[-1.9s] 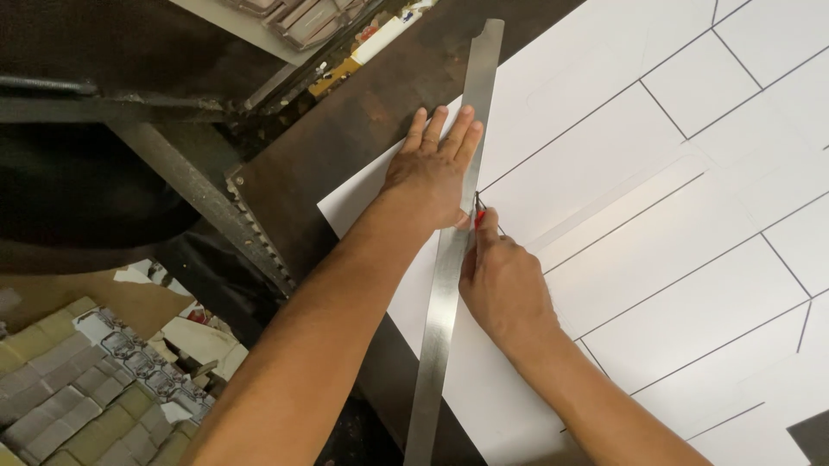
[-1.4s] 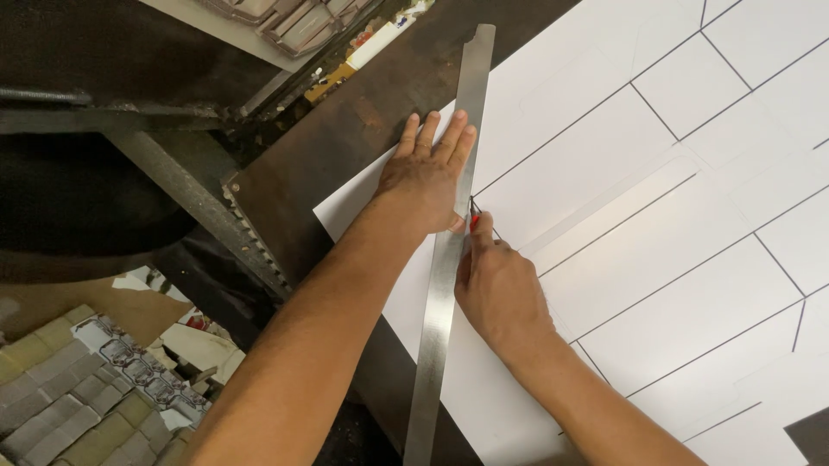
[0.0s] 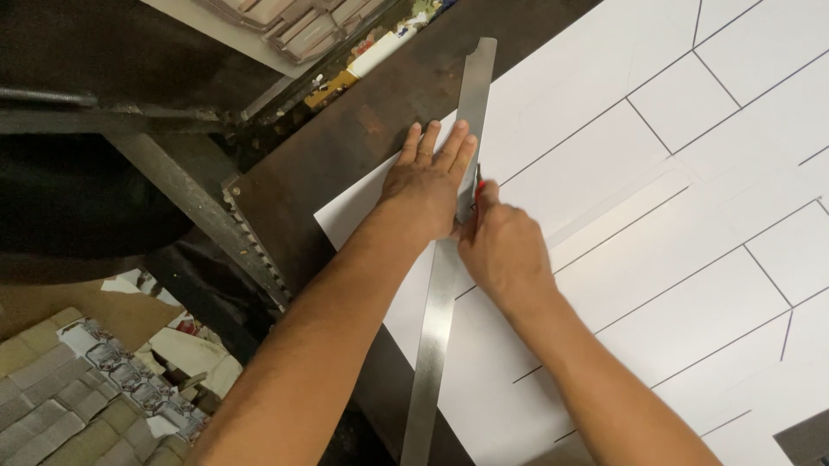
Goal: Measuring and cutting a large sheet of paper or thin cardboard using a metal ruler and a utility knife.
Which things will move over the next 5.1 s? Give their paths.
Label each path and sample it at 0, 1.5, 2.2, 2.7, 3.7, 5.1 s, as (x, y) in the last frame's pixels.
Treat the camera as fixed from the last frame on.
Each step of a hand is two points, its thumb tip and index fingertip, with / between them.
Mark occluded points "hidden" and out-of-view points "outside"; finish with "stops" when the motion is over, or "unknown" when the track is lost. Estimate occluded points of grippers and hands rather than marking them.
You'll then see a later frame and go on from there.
red and black utility knife: (478, 203) (483, 235) (470, 238) (470, 237) (485, 181) (542, 107)
left hand: (460, 235)/(471, 136) (430, 240)/(459, 211) (434, 243)/(461, 210) (435, 244)/(460, 209) (429, 239)/(450, 201) (434, 241)/(454, 203)
right hand: (474, 216)/(485, 201) (474, 246)/(484, 217) (463, 245)/(474, 220) (463, 245)/(474, 220) (466, 198)/(487, 175) (507, 117)/(528, 113)

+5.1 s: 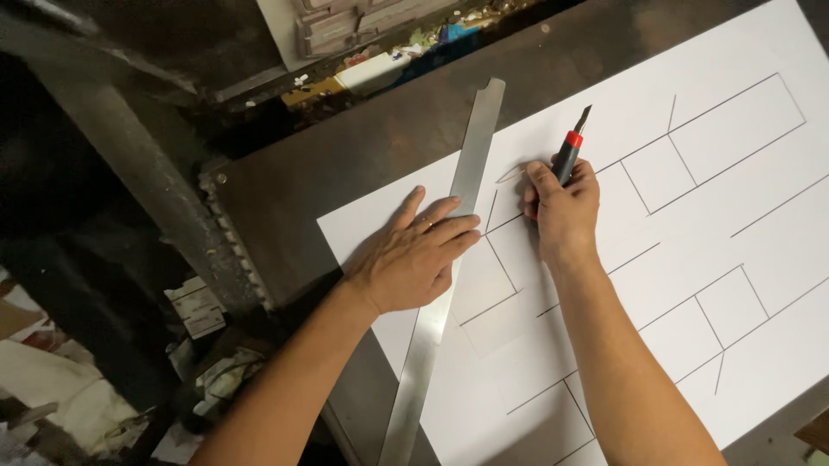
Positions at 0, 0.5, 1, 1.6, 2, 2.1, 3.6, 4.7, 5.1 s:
long metal ruler: (433, 311) (405, 330) (359, 409) outside outside outside outside outside outside
red and black utility knife: (566, 158) (678, 280) (770, 427) outside outside outside hidden (621, 419) outside
thin paper sliver: (513, 171) (607, 290) (711, 423) outside outside outside hidden hidden hidden
left hand: (447, 267)/(473, 232) (423, 355)/(388, 309) outside/(337, 462) outside outside outside outside outside outside
right hand: (534, 160)/(551, 161) (643, 277)/(658, 271) (741, 431)/(749, 416) outside outside outside unknown

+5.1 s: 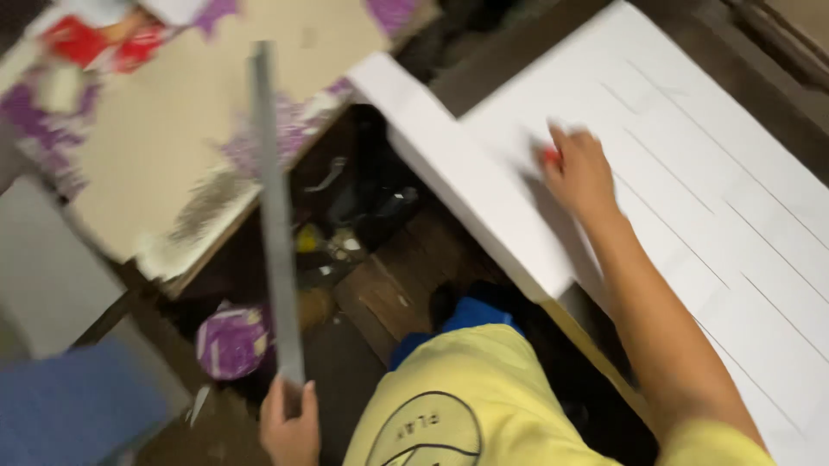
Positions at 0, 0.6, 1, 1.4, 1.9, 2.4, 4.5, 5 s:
long metal ruler: (288, 337) (245, 256) (170, 187) (195, 149) (209, 122) (209, 122) hidden hidden
red and black utility knife: (553, 158) (488, 220) (504, 186) (252, 78) (213, 12) (319, 139) outside outside
long folded white paper strip: (460, 175) (463, 168) (411, 115) (183, 58) (136, 41) (159, 37) hidden hidden
left hand: (309, 383)/(281, 370) (259, 286)/(228, 271) (183, 177)/(164, 151) (200, 159)/(179, 142) (242, 215)/(233, 196) (278, 145)/(297, 136) outside unknown
right hand: (542, 160)/(557, 127) (481, 223)/(484, 185) (490, 176)/(471, 143) (257, 67)/(227, 43) (206, 16)/outside (303, 149)/(324, 126) outside outside

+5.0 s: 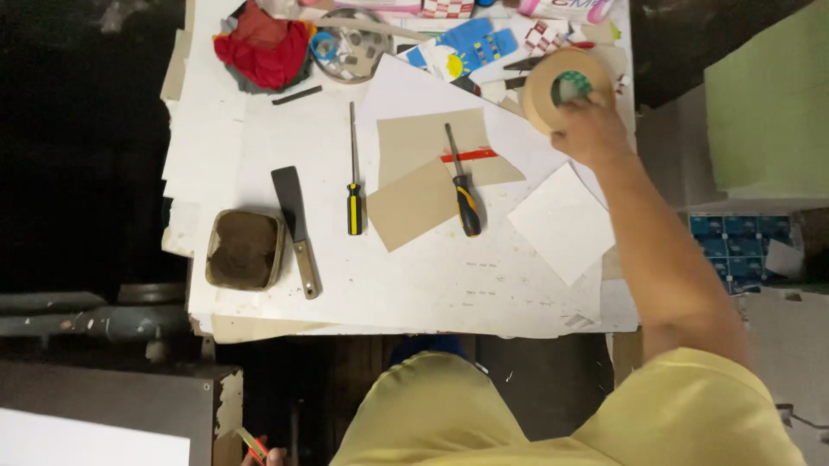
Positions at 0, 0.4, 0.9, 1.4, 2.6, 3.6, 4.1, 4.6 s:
red and black utility knife: (254, 465) outside outside outside outside outside stops
red-handled needle-nose pliers: (538, 67) (559, 61) hidden hidden (197, 455) (194, 410) stops
roll of brown tape: (567, 92) (568, 111) (568, 111) hidden hidden hidden hidden hidden
right hand: (555, 138)/(565, 116) (586, 58)/(584, 57) (175, 136)/(175, 139) (393, 180)/(375, 205) outside outside outside outside

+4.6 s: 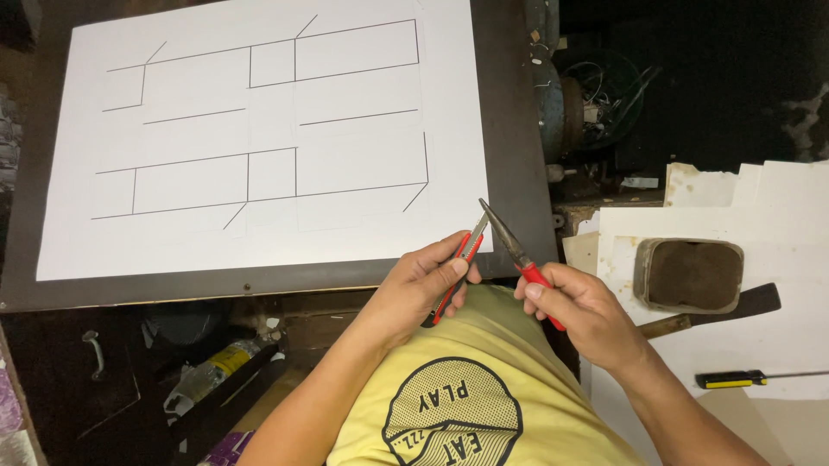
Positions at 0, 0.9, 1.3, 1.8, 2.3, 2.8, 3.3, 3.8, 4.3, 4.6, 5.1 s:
red and black utility knife: (459, 268) (464, 264) (469, 263) (468, 267) (468, 269) (469, 272) (471, 273) (474, 270) (447, 277) (422, 275) (390, 221)
red-handled needle-nose pliers: (526, 265) (531, 269) (535, 268) (534, 272) (534, 274) (531, 275) (537, 278) (572, 260) (783, 58) outside outside
left hand: (465, 264)/(482, 239) (471, 264)/(489, 234) (475, 263)/(492, 234) (474, 266)/(491, 237) (475, 269)/(492, 240) (475, 271)/(492, 241) (479, 273)/(493, 241) (477, 270)/(490, 240) (457, 270)/(467, 239) (427, 268)/(434, 239) (396, 223)/(399, 190)
right hand: (534, 289)/(520, 299) (531, 291)/(544, 308) (537, 292)/(538, 308) (537, 295)/(525, 304) (539, 297)/(529, 309) (538, 300)/(528, 309) (543, 300)/(542, 319) (580, 275)/(561, 288) (760, 87)/(773, 101) outside outside

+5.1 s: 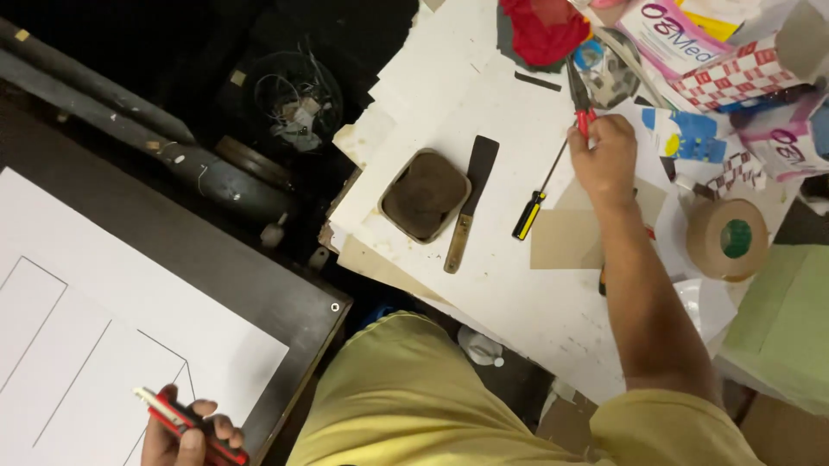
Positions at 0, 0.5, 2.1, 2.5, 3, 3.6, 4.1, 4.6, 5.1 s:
red and black utility knife: (190, 425) (225, 410) hidden outside outside outside outside outside (291, 416)
left hand: (191, 425)/(173, 390) (220, 410)/(206, 370) outside outside outside outside outside outside outside
right hand: (571, 130)/(589, 140) (448, 140)/(447, 130) unknown

